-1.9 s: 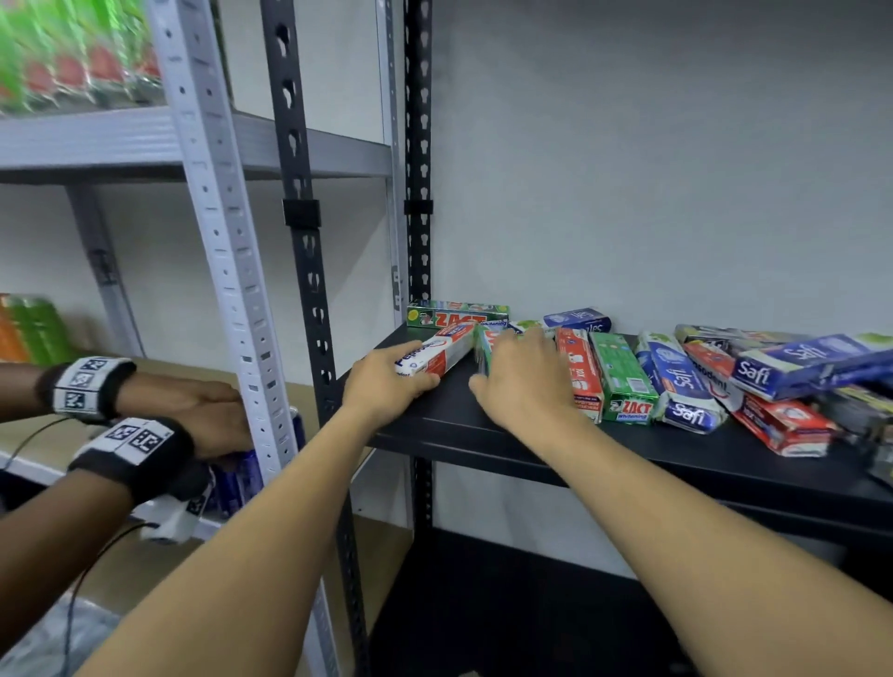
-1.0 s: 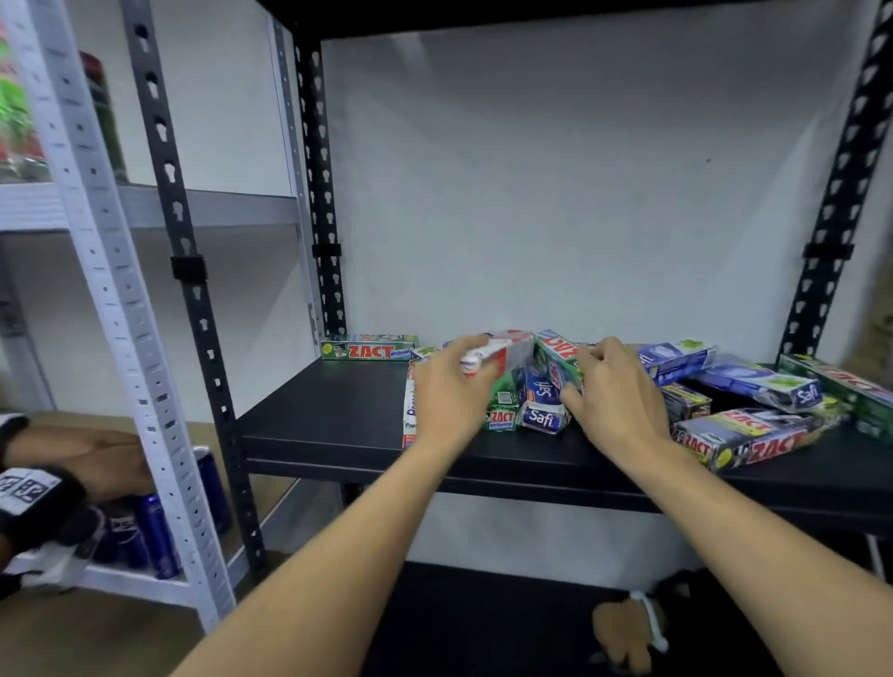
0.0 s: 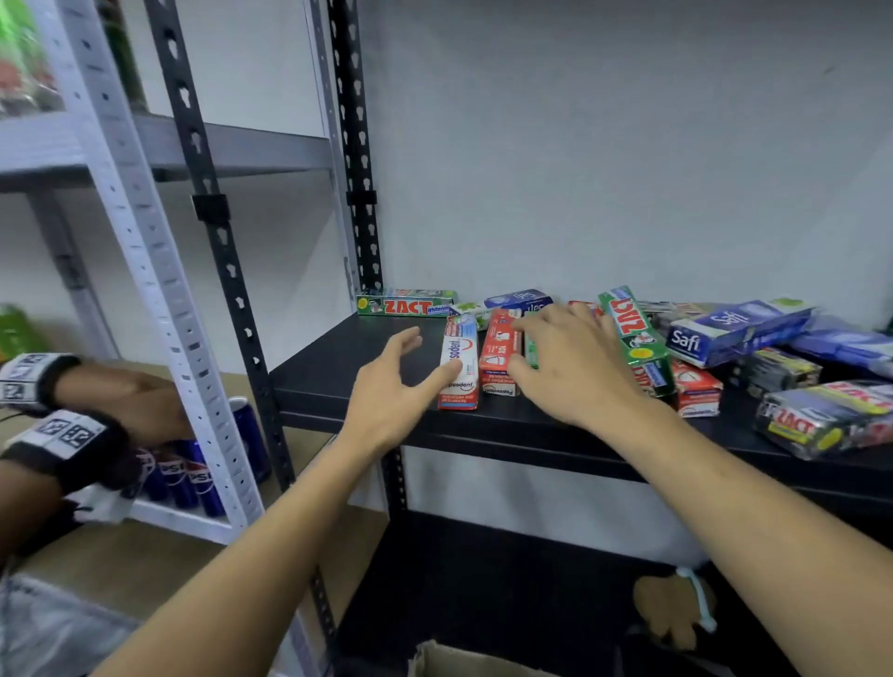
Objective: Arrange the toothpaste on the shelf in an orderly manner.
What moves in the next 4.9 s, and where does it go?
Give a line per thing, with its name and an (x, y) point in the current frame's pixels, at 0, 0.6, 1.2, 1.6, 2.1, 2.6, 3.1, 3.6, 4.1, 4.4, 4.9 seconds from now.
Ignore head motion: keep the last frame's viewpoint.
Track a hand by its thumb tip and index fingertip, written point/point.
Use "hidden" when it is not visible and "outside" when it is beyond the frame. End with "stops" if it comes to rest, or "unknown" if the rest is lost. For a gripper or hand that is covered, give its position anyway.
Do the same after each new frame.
white and red Pepsodent toothpaste box: (589, 343) (565, 342) stops
green Zact toothpaste box: (532, 349) (532, 349) (532, 349) (532, 349) (552, 367) (526, 270) (420, 306) (406, 333) (399, 339) stops
white and red Pepsodent toothpaste box: (459, 362) (456, 359) (421, 353) (398, 347) (399, 348) (417, 358) (431, 368) (408, 374) (449, 359) (476, 368) (474, 371)
left hand: (459, 362)/(422, 327) (477, 388)/(440, 327) (395, 376)/(389, 348) (370, 368)/(354, 336) (370, 368)/(362, 335) (387, 385)/(383, 347) (381, 331)/(366, 314) (369, 333)/(359, 315) (358, 326)/(351, 319) (357, 324)/(349, 314) (351, 319)/(349, 315)
right hand: (514, 347)/(514, 312) (511, 343)/(520, 329) (533, 367)/(537, 359) (521, 427)/(559, 407) (551, 397)/(552, 341) (536, 243)/(549, 231) (435, 272)/(447, 296) (381, 352)/(414, 304) (432, 367)/(426, 349) (438, 327)/(468, 348) (452, 324)/(443, 308)

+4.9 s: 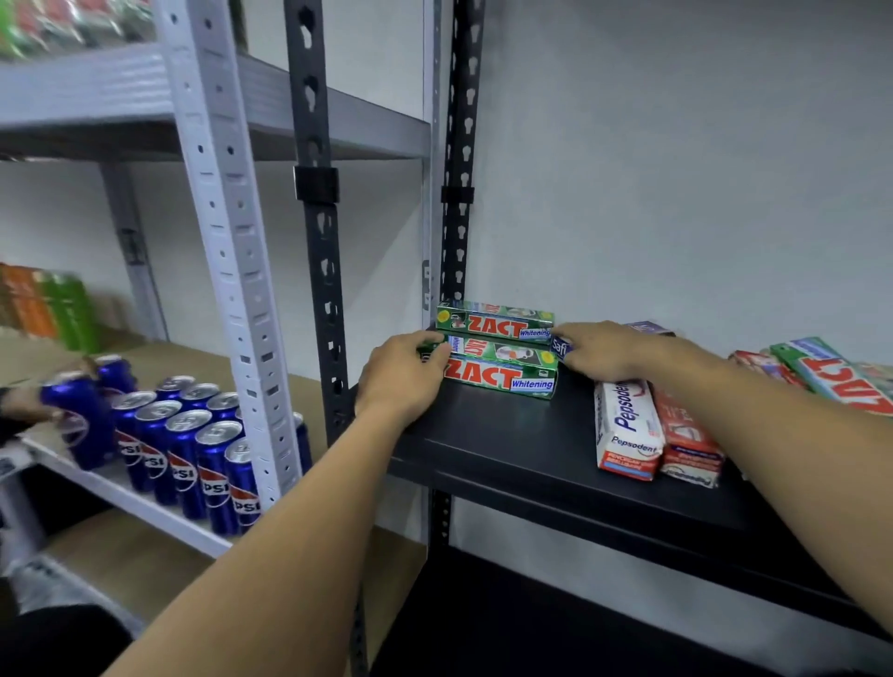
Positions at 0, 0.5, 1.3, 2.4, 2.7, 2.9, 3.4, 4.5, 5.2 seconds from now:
green Zact toothpaste box: (834, 377) (834, 377) (834, 377) (834, 377) (834, 377) (834, 377) (834, 377) (871, 432) outside
green Zact toothpaste box: (495, 367) (497, 364) (498, 340) (492, 338) stops
blue Safi toothpaste box: (607, 338) (604, 367) (633, 348) stops
left hand: (446, 339)/(440, 332) (451, 333)/(439, 329) (452, 319)/(431, 310) (446, 320)/(424, 308) (447, 318)/(425, 312) (447, 319)/(425, 312) (472, 331)/(448, 305) (682, 407)/(667, 388) (677, 398)/(652, 373)
right hand: (565, 356)/(549, 334) (557, 352)/(569, 369) (546, 342)/(555, 348) (547, 344)/(550, 340) (553, 337)/(549, 330) (554, 338)/(551, 324) (593, 351)/(587, 329) outside outside

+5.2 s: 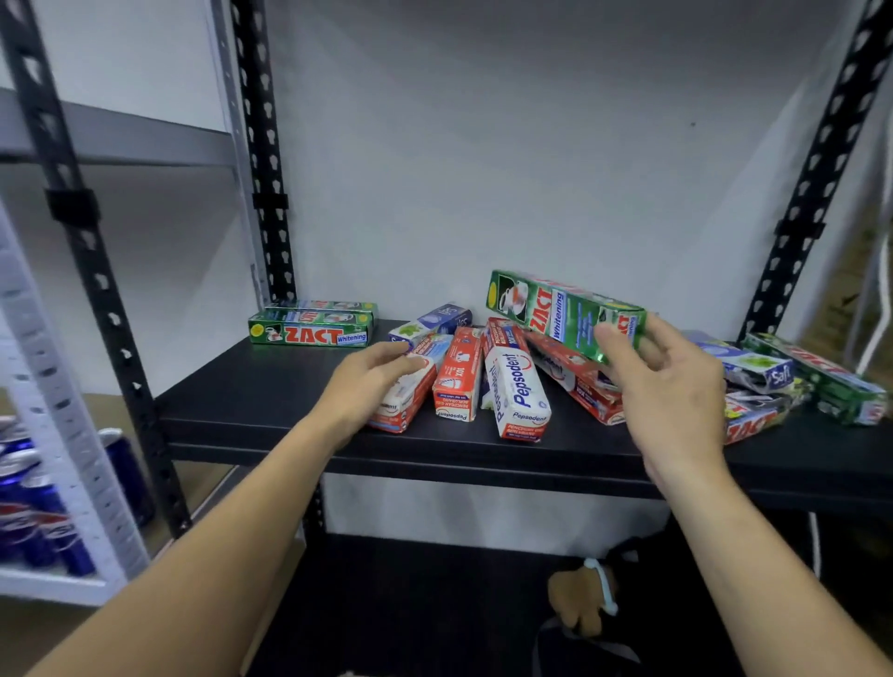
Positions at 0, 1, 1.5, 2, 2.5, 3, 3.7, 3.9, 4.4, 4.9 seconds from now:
green Zact toothpaste box: (565, 315) (266, 327) (299, 391) (293, 371) (309, 350) (304, 346) (303, 344) (302, 345) stops
white and red Pepsodent toothpaste box: (410, 384) (403, 373) (415, 371) (426, 370) stops
left hand: (423, 358)/(416, 342) (283, 292)/(236, 250) (330, 396)/(340, 363) (283, 374)/(209, 329) (270, 351)/(238, 314) (255, 334)/(232, 321) (252, 334)/(231, 324) (253, 335)/(230, 323) (250, 332)/(229, 322) (251, 338)/(235, 326)
right hand: (600, 326)/(599, 317) (350, 414)/(347, 361) (373, 366)/(376, 341) (325, 368)/(355, 368) (341, 350)/(364, 352) (345, 343)/(362, 354) (351, 343)/(358, 346) (352, 344)/(360, 349) (354, 344)/(358, 353) (345, 363)/(363, 355)

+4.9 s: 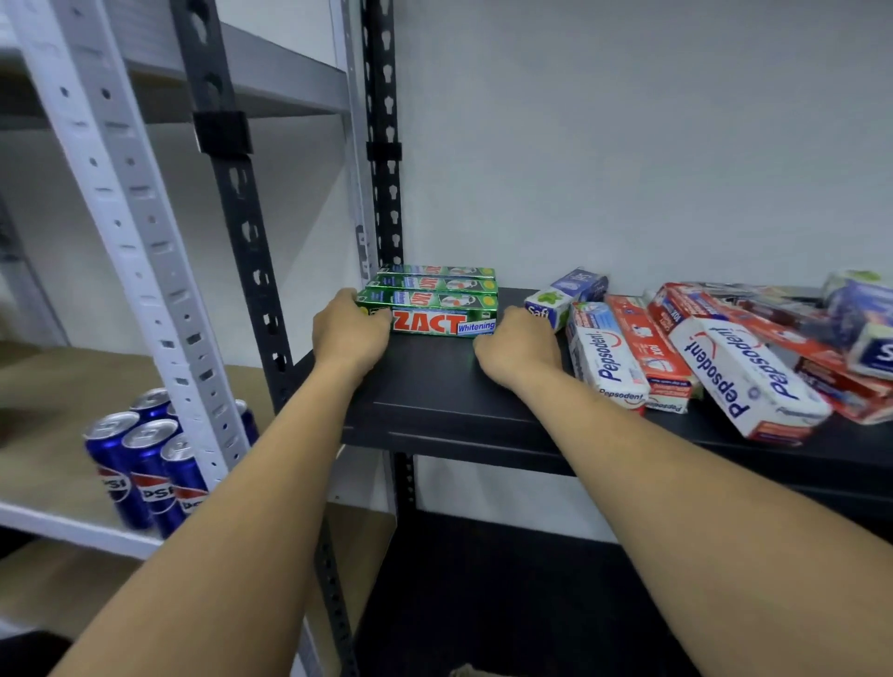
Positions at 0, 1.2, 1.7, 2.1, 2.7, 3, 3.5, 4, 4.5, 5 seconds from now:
white and red Pepsodent toothpaste box: (737, 366) (748, 351) (818, 340) (789, 344) (802, 375) (781, 340) (797, 363) stops
left hand: (382, 304)/(361, 291) (718, 375)/(667, 345) (706, 376)/(657, 349) (708, 378)/(654, 348) (701, 389)/(648, 354) (699, 387)/(648, 351) outside outside outside outside
right hand: (485, 335)/(501, 326) (783, 408)/(779, 337) (871, 424)/(875, 361) (807, 423)/(798, 371) (828, 417)/(813, 395) (768, 393)/(770, 367) outside outside outside outside

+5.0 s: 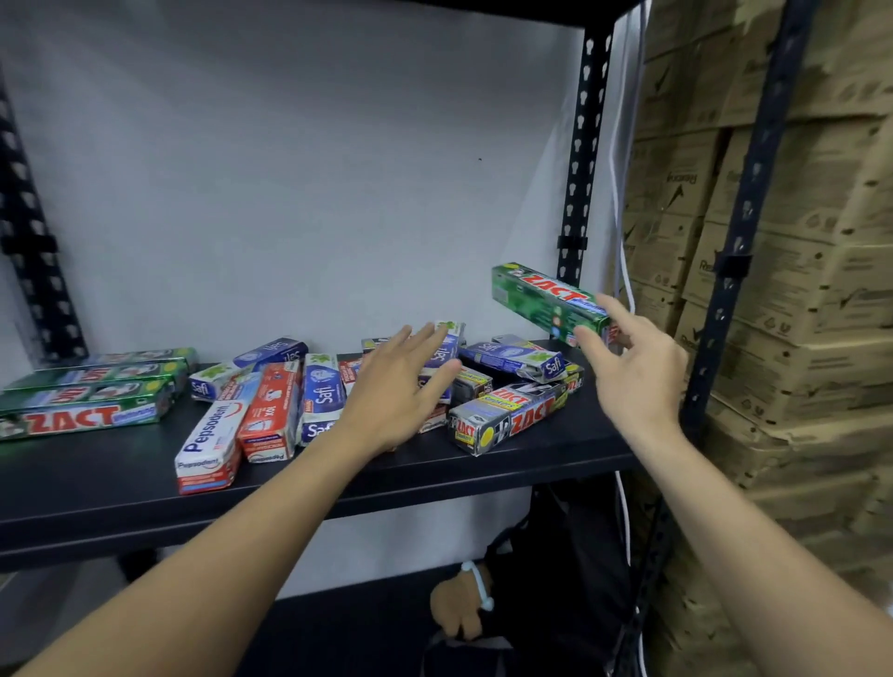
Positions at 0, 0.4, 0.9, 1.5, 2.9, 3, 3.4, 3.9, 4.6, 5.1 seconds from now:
green Zact toothpaste box: (553, 303) (365, 314) (105, 411) (63, 464) (63, 439) (65, 437) (80, 432) (85, 431) stops
left hand: (458, 362)/(446, 325) (388, 308)/(360, 293) (78, 399)/(116, 384) (40, 498)/(40, 465) outside outside outside outside outside outside
right hand: (582, 328)/(599, 295) (387, 363)/(414, 306) (77, 472)/(98, 378) (34, 510)/(50, 455) (99, 443)/(131, 444) (99, 440)/(133, 437) (111, 430)/(137, 426) (115, 427)/(139, 421) (122, 427)/(134, 416) (127, 424)/(136, 413)

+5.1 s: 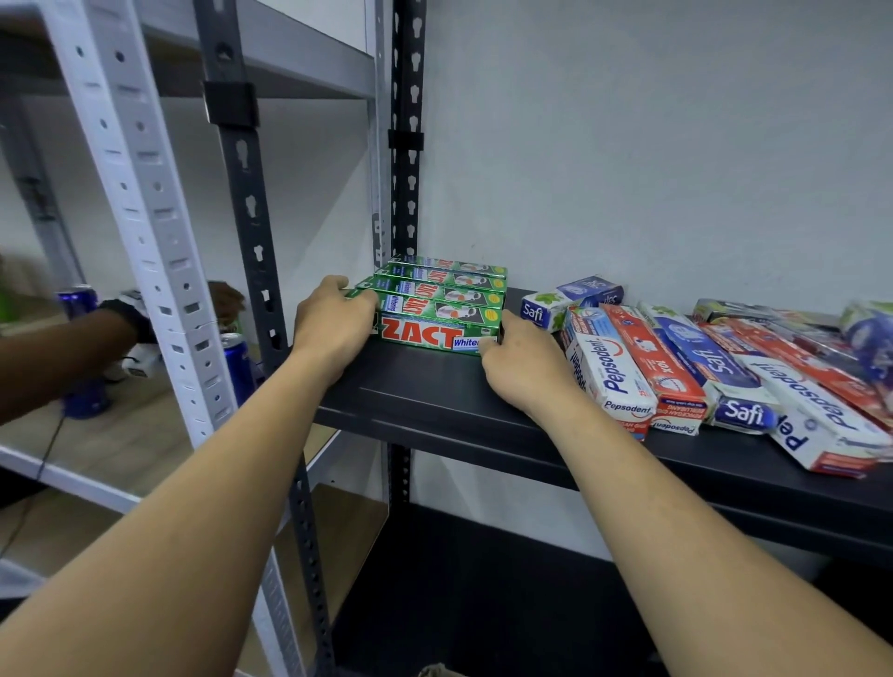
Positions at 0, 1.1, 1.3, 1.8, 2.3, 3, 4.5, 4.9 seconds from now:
white and red Pepsodent toothpaste box: (608, 370) (608, 370) (608, 370) (608, 370) (626, 371) (621, 372) outside outside
red toothpaste box: (657, 367) (657, 367) (657, 367) (657, 367) (657, 367) (659, 362) outside outside
green Zact toothpaste box: (433, 324) (429, 325) (428, 324) (400, 321) stops
left hand: (367, 287)/(346, 272) (361, 285)/(337, 268) (369, 287)/(345, 258) (560, 316)/(564, 280) (677, 375)/(633, 333) (620, 415)/(605, 342) outside outside
right hand: (486, 334)/(485, 323) (473, 334)/(478, 326) (489, 362)/(501, 351) (670, 318)/(639, 295) (758, 383)/(742, 374) (655, 404)/(652, 360) outside outside

